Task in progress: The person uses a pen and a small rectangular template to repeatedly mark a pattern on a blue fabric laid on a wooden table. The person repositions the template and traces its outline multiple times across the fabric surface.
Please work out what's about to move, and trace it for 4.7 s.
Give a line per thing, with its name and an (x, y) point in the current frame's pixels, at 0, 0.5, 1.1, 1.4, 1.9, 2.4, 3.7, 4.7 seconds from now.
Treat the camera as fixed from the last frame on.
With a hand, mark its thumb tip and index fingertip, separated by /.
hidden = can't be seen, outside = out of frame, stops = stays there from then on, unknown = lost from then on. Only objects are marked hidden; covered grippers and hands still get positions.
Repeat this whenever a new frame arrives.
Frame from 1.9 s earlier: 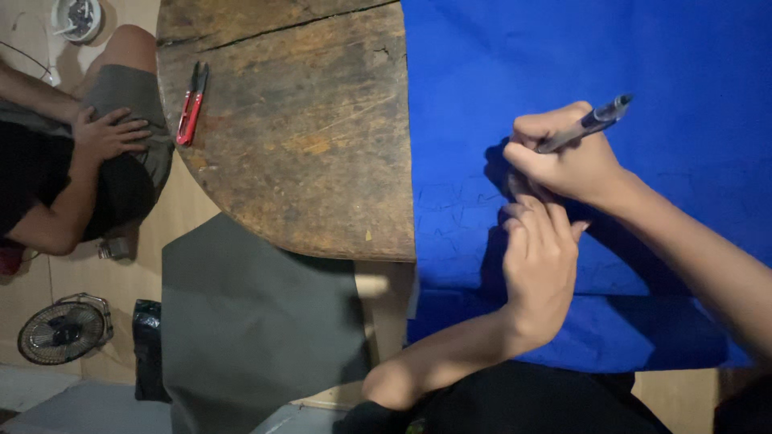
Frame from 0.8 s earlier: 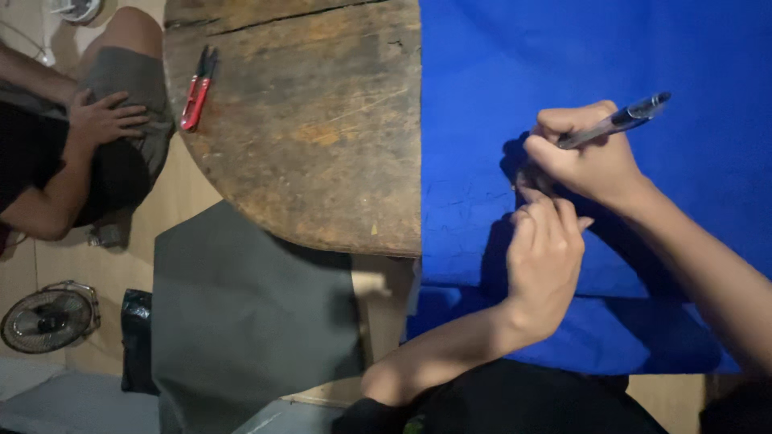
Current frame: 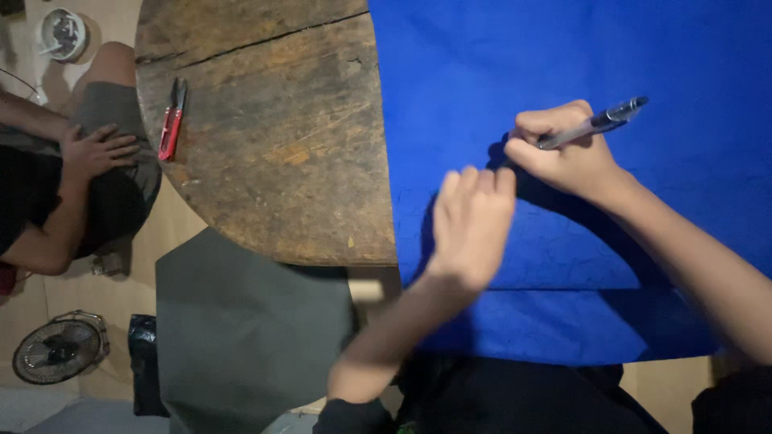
clear and black pen: (586, 127) (604, 131) (618, 160) (626, 167) (613, 176) (605, 181) (589, 200) (590, 196)
left hand: (499, 180)/(502, 186) (492, 174)/(486, 158) (497, 161)/(495, 161) (484, 157)/(495, 163) (492, 156)/(499, 159) (506, 166)/(497, 159) (504, 162)/(504, 157) (486, 160)/(487, 159)
right hand: (504, 142)/(543, 156) (524, 141)/(559, 157) (538, 158)/(576, 175) (548, 156)/(585, 179) (529, 161)/(569, 184) (519, 173)/(552, 194) (510, 172)/(547, 197) (509, 177)/(528, 203)

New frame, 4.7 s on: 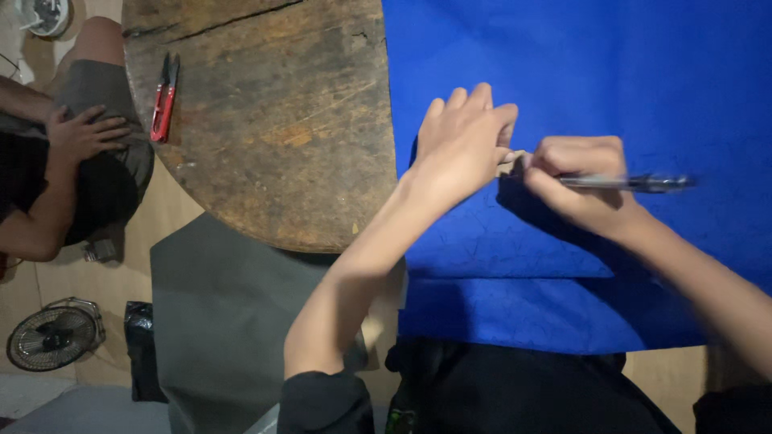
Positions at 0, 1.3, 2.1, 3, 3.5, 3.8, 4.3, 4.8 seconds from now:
clear and black pen: (613, 182) (669, 153) (587, 172) (579, 170) (581, 168) (632, 104) (579, 142) (598, 137)
small cardboard template: (509, 163) (505, 151) (499, 145) (498, 147) (496, 147) (499, 145) (488, 140) (493, 139)
left hand: (499, 144)/(499, 144) (500, 121)/(496, 128) (486, 173)/(496, 131) (483, 172)/(496, 130) (481, 181)/(495, 130) (475, 187)/(495, 130) (473, 196)/(493, 130) (473, 194)/(494, 129)
right hand: (526, 161)/(545, 189) (548, 139)/(589, 139) (493, 170)/(537, 183) (490, 175)/(535, 183) (493, 170)/(534, 184) (536, 126)/(561, 123) (489, 158)/(542, 163) (501, 159)/(537, 169)

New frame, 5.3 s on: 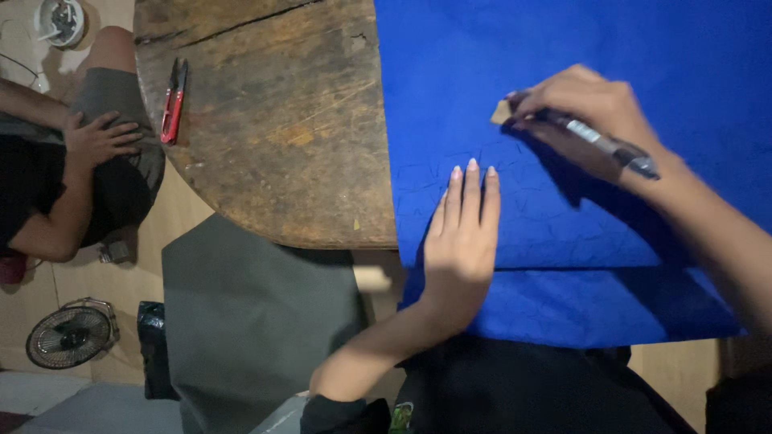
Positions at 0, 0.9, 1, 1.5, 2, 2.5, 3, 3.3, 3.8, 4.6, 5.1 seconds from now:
clear and black pen: (591, 135) (610, 133) (621, 133) (607, 144) (608, 143) (647, 104) (661, 111) (637, 150) stops
small cardboard template: (504, 112) hidden hidden hidden hidden hidden (538, 149) stops
left hand: (484, 215)/(492, 172) (529, 247)/(519, 198) (530, 229)/(520, 199) (513, 230)/(520, 198) (512, 230)/(519, 199) (547, 252)/(511, 196) (592, 226)/(538, 167) (600, 247)/(554, 177) (599, 237)/(545, 164) (556, 223)/(491, 148) (550, 195)/(549, 154)
right hand: (516, 130)/(517, 121) (503, 159)/(544, 160) (518, 139)/(569, 156) (516, 150)/(560, 158) (518, 143)/(570, 152) (547, 96)/(573, 113) (617, 90)/(558, 116) (549, 164)/(542, 148) (554, 165)/(549, 145) stops

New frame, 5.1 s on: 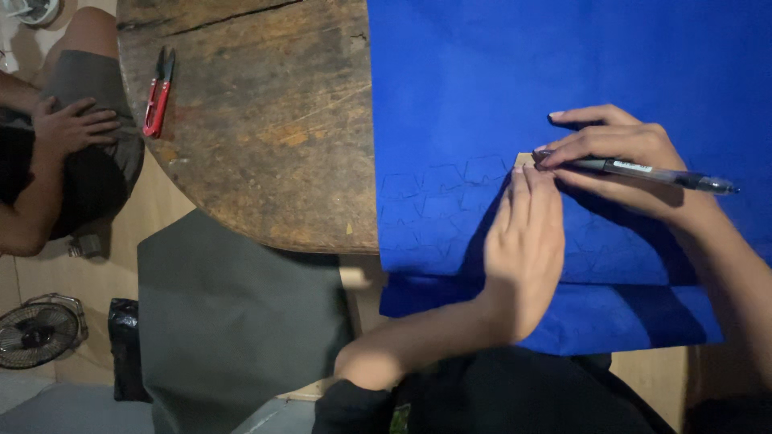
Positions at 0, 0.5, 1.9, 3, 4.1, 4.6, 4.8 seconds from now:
clear and black pen: (637, 171) (591, 128) (598, 106) (642, 127) (661, 147) (672, 156) (642, 171)
left hand: (546, 210)/(545, 169) (551, 212)/(540, 190) (547, 195)/(541, 191) (551, 191)/(550, 193) (525, 190)/(533, 180) (528, 154)/(535, 155) (523, 155)/(533, 152)
right hand: (553, 179)/(543, 161) (495, 154)/(537, 169) (512, 127)/(552, 140) (553, 133)/(597, 150) (576, 117)/(594, 153) (568, 147)/(622, 166) (552, 167)/(593, 178)

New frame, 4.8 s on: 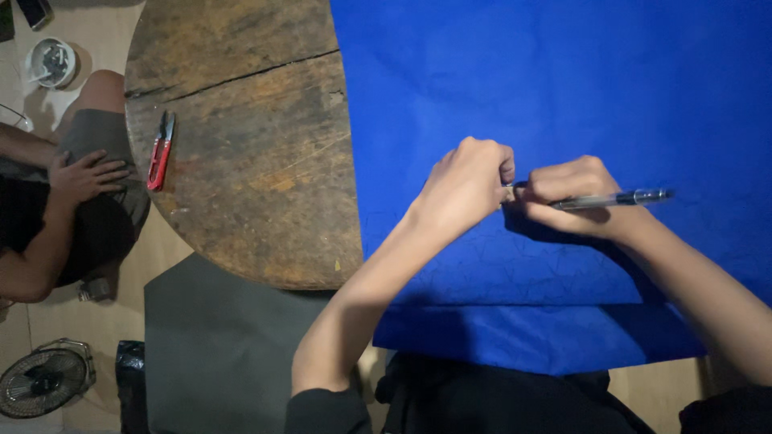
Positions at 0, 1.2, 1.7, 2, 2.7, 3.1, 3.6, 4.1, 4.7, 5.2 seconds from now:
clear and black pen: (598, 200) (591, 205) (587, 220) (591, 215) (590, 221) (615, 201) (593, 210) (578, 217) (582, 218) (623, 170)
small cardboard template: (508, 193) (494, 201) (495, 200) (493, 201) (494, 200) (498, 198) (494, 201) (491, 202) (492, 202) (504, 184)
left hand: (494, 189)/(503, 186) (499, 197)/(488, 171) (501, 194)/(489, 175) (501, 195)/(489, 176) (503, 195)/(489, 176) (503, 195)/(491, 180) (500, 194)/(490, 181) (497, 192)/(491, 182) (501, 193)/(491, 182) (510, 162)/(493, 160)
right hand: (518, 200)/(557, 208) (510, 204)/(543, 218) (504, 216)/(536, 223) (506, 212)/(540, 220) (508, 203)/(546, 216) (521, 191)/(549, 214) (502, 210)/(540, 221) (493, 218)/(528, 221) (497, 218)/(527, 222) (543, 146)/(536, 160)

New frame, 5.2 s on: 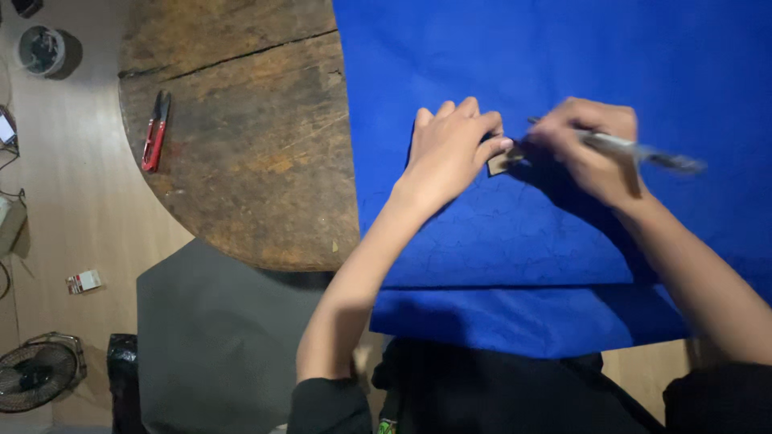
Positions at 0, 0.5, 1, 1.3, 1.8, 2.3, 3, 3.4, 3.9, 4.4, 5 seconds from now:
clear and black pen: (620, 146) (632, 165) (603, 188) (608, 188) (612, 188) (611, 187) (572, 142) (565, 149) (575, 133) (586, 120) (592, 119)
small cardboard template: (503, 163) (534, 167) (520, 177) (519, 175) (518, 173) (518, 174) hidden hidden hidden (519, 178) (520, 170)
left hand: (509, 141)/(492, 140) (494, 212)/(473, 141) (497, 217)/(480, 166) (571, 237)/(548, 185) (567, 237)/(531, 182) (570, 227)/(533, 183) (591, 225)/(542, 221) (586, 221)/(545, 231) (589, 217)/(534, 213) (567, 206)/(534, 196) (493, 210)/(523, 185)
right hand: (542, 124)/(535, 138) (550, 181)/(545, 162) (535, 193)/(527, 175) (544, 187)/(529, 171) (539, 186)/(531, 170) (543, 189)/(532, 169) (496, 162)/(542, 178) (503, 157)/(529, 175) (501, 150)/(532, 163) (511, 142)/(540, 158) (517, 144)/(547, 154)

